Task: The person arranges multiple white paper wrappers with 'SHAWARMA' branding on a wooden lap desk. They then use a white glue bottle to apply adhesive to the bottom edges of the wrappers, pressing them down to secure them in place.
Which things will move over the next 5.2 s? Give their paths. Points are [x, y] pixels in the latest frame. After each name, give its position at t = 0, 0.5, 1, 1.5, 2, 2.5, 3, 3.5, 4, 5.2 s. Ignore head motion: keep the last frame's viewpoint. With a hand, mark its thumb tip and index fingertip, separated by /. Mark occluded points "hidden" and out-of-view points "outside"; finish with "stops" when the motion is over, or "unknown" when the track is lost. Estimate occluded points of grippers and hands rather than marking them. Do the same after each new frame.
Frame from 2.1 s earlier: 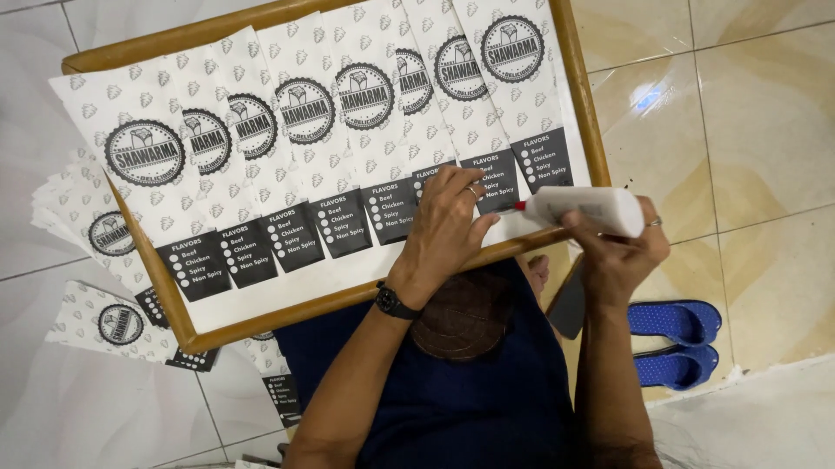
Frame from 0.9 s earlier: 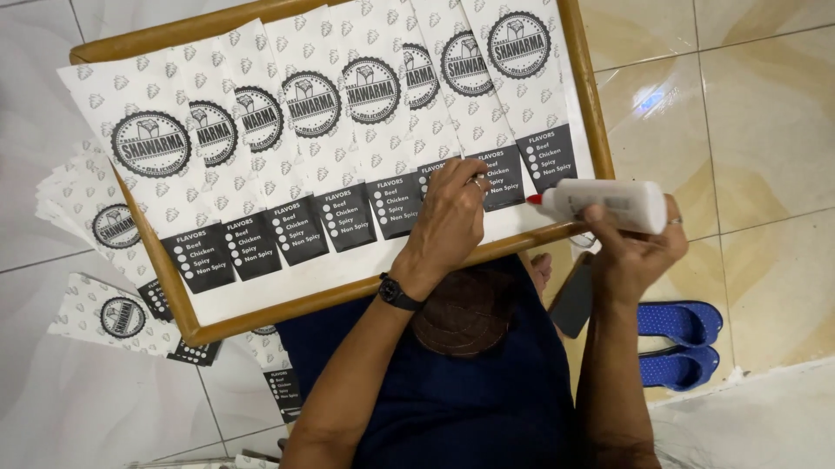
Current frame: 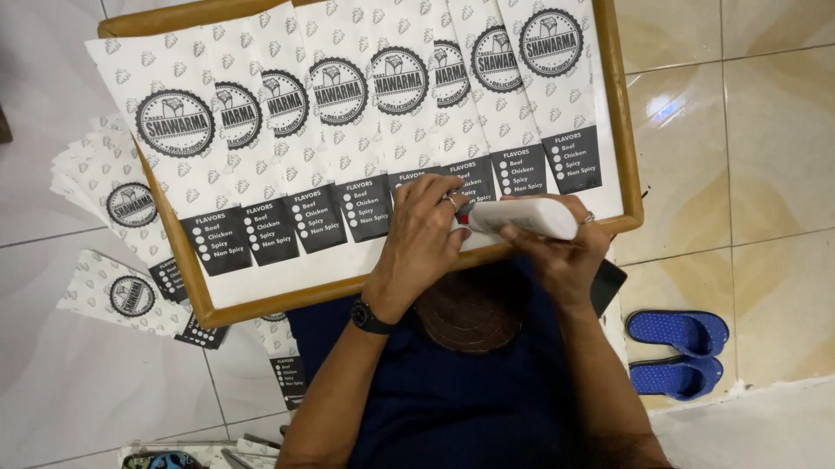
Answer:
white glue bottle with red tip: [522, 218] [527, 220] [558, 215] [570, 212] [571, 222] [589, 216] [546, 217] [478, 224] stops
left hand: [464, 234]/[464, 204] [469, 233]/[465, 204] [468, 216]/[466, 205] [446, 209]/[466, 207] [445, 209]/[465, 207] [453, 205]/[469, 202] [419, 216]/[418, 213] [421, 242]/[421, 214] [420, 243]/[421, 215] [404, 215]/[421, 216]
right hand: [500, 226]/[530, 203] [503, 226]/[537, 207] [539, 221]/[575, 207] [548, 218]/[586, 204] [543, 224]/[587, 211] [568, 218]/[607, 207] [527, 222]/[561, 207] [460, 235]/[486, 213] [458, 236]/[485, 216] [471, 236]/[497, 217]

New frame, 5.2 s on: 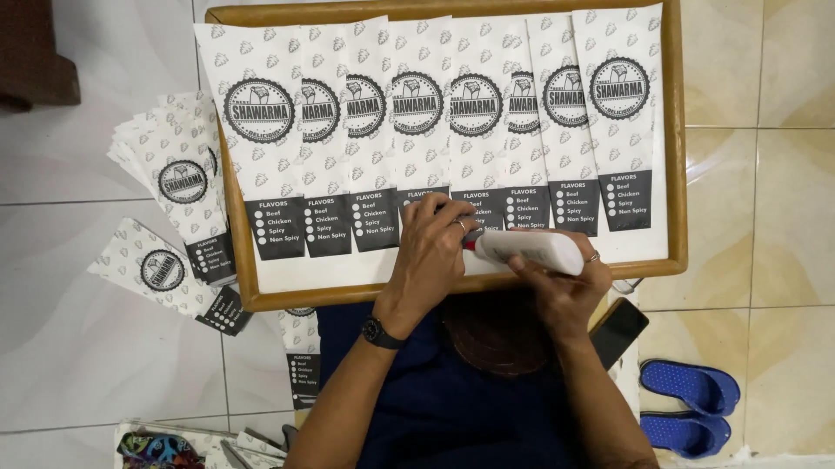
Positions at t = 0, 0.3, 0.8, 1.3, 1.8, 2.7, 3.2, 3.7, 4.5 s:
white glue bottle with red tip: [528, 250] [579, 251] [519, 239] [482, 242] [469, 243] [511, 240] [527, 236] [489, 234] [457, 235]
left hand: [458, 229]/[474, 231] [456, 226]/[473, 232] [422, 247]/[423, 229] [417, 262]/[423, 230] [422, 260]/[424, 230] [400, 234]/[423, 231] [404, 234]/[424, 231] [373, 243]/[372, 233] [376, 268]/[374, 237]
right hand: [517, 258]/[545, 243] [557, 256]/[592, 244] [503, 254]/[534, 234] [464, 255]/[486, 234] [452, 255]/[474, 232] [495, 252]/[522, 233] [511, 248]/[544, 227] [473, 247]/[504, 223] [446, 250]/[467, 230]

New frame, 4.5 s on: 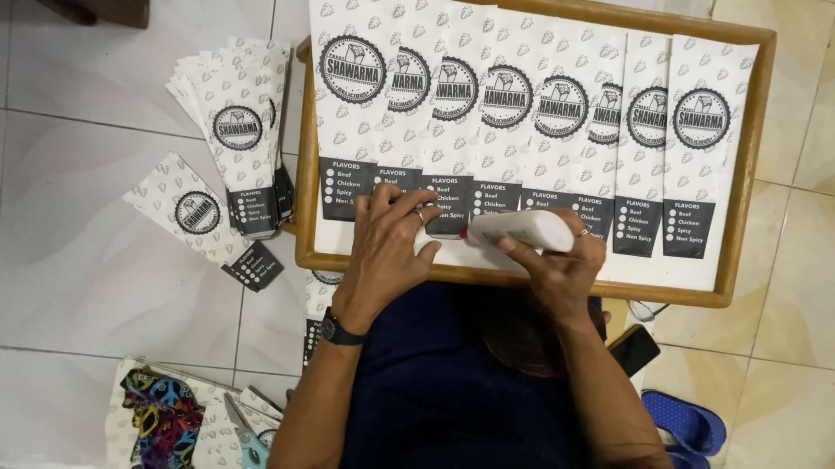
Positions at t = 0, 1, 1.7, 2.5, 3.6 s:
white glue bottle with red tip: [522, 231] [495, 225] [535, 231] [429, 215] [453, 218]
left hand: [434, 248]/[439, 217] [416, 220]/[439, 219] [411, 215]/[435, 214] [387, 244]/[393, 209] [386, 226]/[392, 210]
right hand: [507, 243]/[533, 227] [481, 237]/[510, 221] [516, 240]/[549, 223] [417, 230]/[440, 209] [436, 232]/[461, 216]

